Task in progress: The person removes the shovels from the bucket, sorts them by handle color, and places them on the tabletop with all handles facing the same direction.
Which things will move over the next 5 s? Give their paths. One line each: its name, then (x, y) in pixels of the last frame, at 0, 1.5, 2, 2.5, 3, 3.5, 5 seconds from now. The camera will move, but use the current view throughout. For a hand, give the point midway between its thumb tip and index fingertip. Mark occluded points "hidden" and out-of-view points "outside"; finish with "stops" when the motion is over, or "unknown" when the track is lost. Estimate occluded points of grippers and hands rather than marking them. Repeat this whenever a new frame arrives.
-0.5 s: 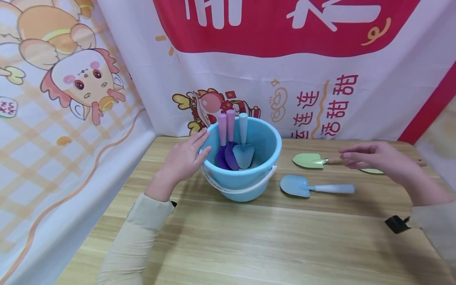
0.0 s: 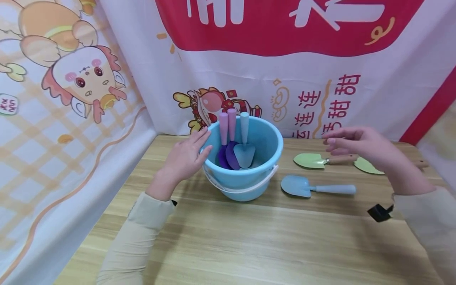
light blue shovel: (244, 143) (244, 143) (244, 143) (244, 143) (243, 143) (245, 144) (255, 132)
right hand: (321, 140) (250, 114) (244, 114) (241, 113) (237, 118) (239, 121) (265, 105)

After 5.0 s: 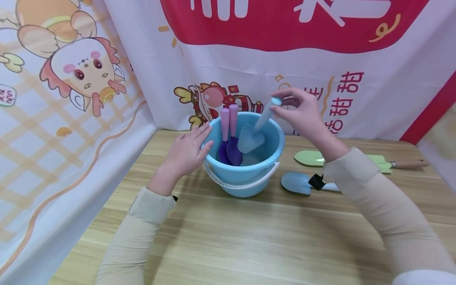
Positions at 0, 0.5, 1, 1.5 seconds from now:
light blue shovel: (257, 129) (264, 125) (279, 120) (300, 117)
right hand: (268, 101) (283, 96) (307, 90) (339, 87)

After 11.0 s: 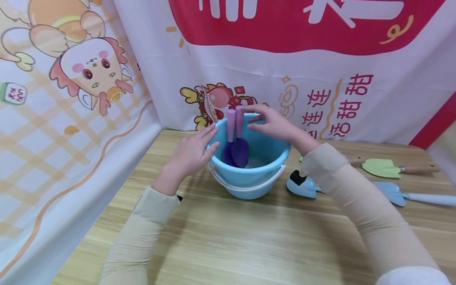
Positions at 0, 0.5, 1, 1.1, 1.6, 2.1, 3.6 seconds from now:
purple shovel with pink handle: (239, 139) (239, 139) (245, 140) (245, 140) (247, 142) (252, 140) (269, 129)
right hand: (240, 118) (236, 116) (240, 115) (241, 116) (242, 118) (250, 113) (290, 99)

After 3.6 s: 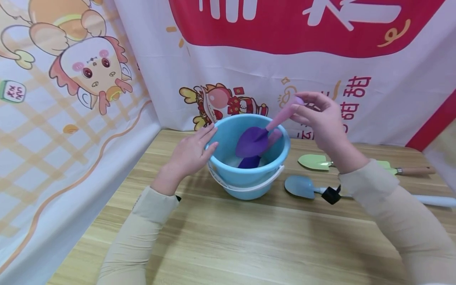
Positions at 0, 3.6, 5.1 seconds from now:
purple shovel with pink handle: (268, 129) (326, 195) (323, 214)
right hand: (289, 100) (366, 191) (360, 208)

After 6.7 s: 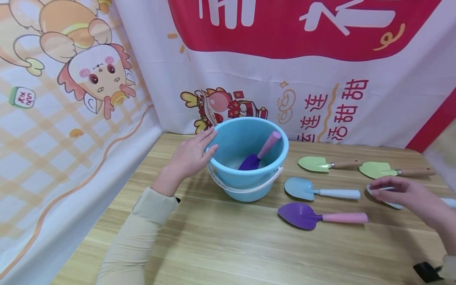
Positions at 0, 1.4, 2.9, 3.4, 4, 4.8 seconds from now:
right hand: (364, 190) (321, 136) (271, 141) (272, 138) (267, 137) (262, 141)

